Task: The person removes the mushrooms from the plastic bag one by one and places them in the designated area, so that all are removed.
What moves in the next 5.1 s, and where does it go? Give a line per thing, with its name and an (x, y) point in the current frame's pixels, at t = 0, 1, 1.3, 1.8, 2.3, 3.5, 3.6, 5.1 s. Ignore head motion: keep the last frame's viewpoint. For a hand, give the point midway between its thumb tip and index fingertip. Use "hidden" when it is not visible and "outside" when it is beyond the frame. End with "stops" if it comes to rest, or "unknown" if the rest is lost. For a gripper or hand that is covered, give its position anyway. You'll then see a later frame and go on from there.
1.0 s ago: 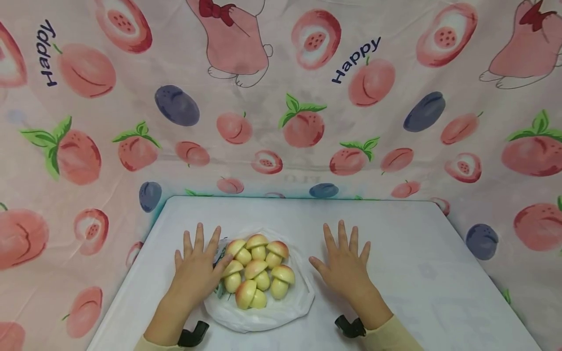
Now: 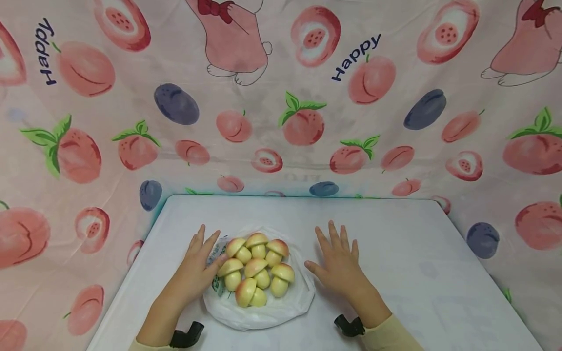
left hand: (225, 243) (217, 250) (218, 253) (220, 257) unknown
right hand: (312, 244) (305, 249) (303, 250) (298, 255) (295, 259) (290, 266) (290, 267) (283, 269)

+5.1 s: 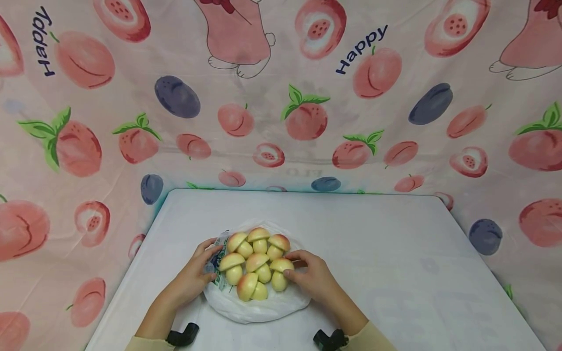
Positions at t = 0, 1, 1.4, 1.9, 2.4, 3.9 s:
yellow toy mushroom with reddish cap: (280, 273) (280, 273) (280, 272) (282, 268) (285, 266) (322, 236)
right hand: (285, 264) (285, 263) (286, 262) (287, 258) (290, 255) (326, 228)

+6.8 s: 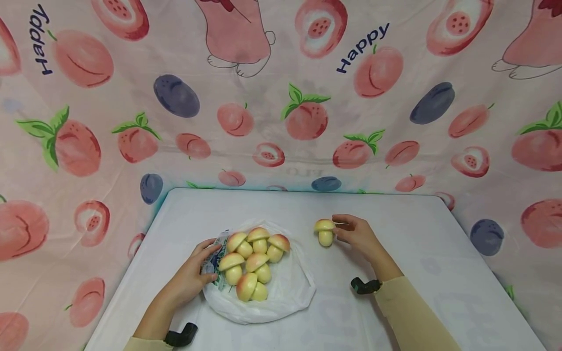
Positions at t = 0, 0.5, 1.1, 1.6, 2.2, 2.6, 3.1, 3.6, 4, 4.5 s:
right hand: (333, 222) (336, 221) (332, 221) (320, 226) (300, 235) (291, 240) (290, 241) (288, 241) (284, 240) (282, 237)

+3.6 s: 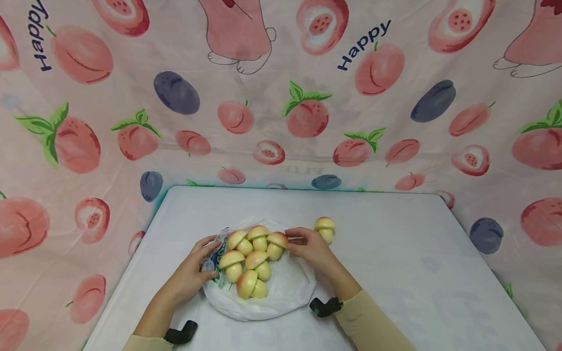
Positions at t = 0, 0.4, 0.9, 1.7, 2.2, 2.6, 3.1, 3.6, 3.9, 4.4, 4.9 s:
yellow toy mushroom with reddish cap: (276, 245) (276, 245) (276, 246) (277, 247) (278, 249) (280, 249) (284, 249) (288, 249) (291, 250) (297, 251) (304, 253)
right hand: (287, 239) (284, 238) (282, 235) (281, 236) (282, 238) (284, 239) (288, 239) (292, 239) (296, 240) (302, 240) (309, 241)

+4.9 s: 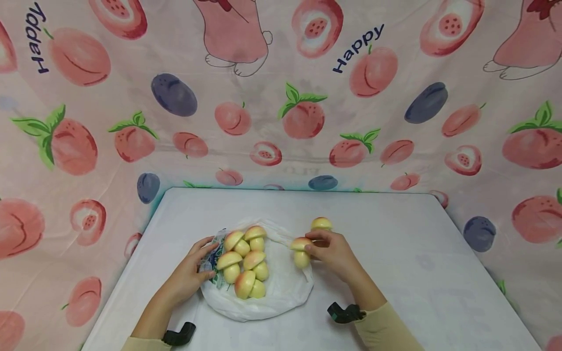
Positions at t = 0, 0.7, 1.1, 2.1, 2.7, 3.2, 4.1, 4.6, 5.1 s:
yellow toy mushroom with reddish cap: (301, 253) (313, 255) (319, 256) (327, 256) stops
right hand: (306, 241) (317, 245) (322, 246) (330, 247) (330, 245) (330, 245) (336, 239) (339, 235) (337, 233)

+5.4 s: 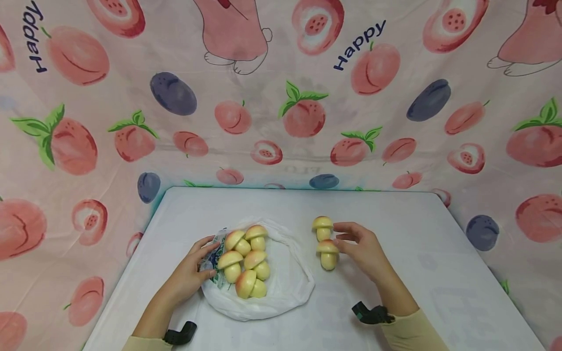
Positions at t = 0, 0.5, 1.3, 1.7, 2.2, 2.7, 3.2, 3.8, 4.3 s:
right hand: (334, 233) (320, 237) (300, 244) (289, 247) (278, 249) (266, 255) (262, 256) stops

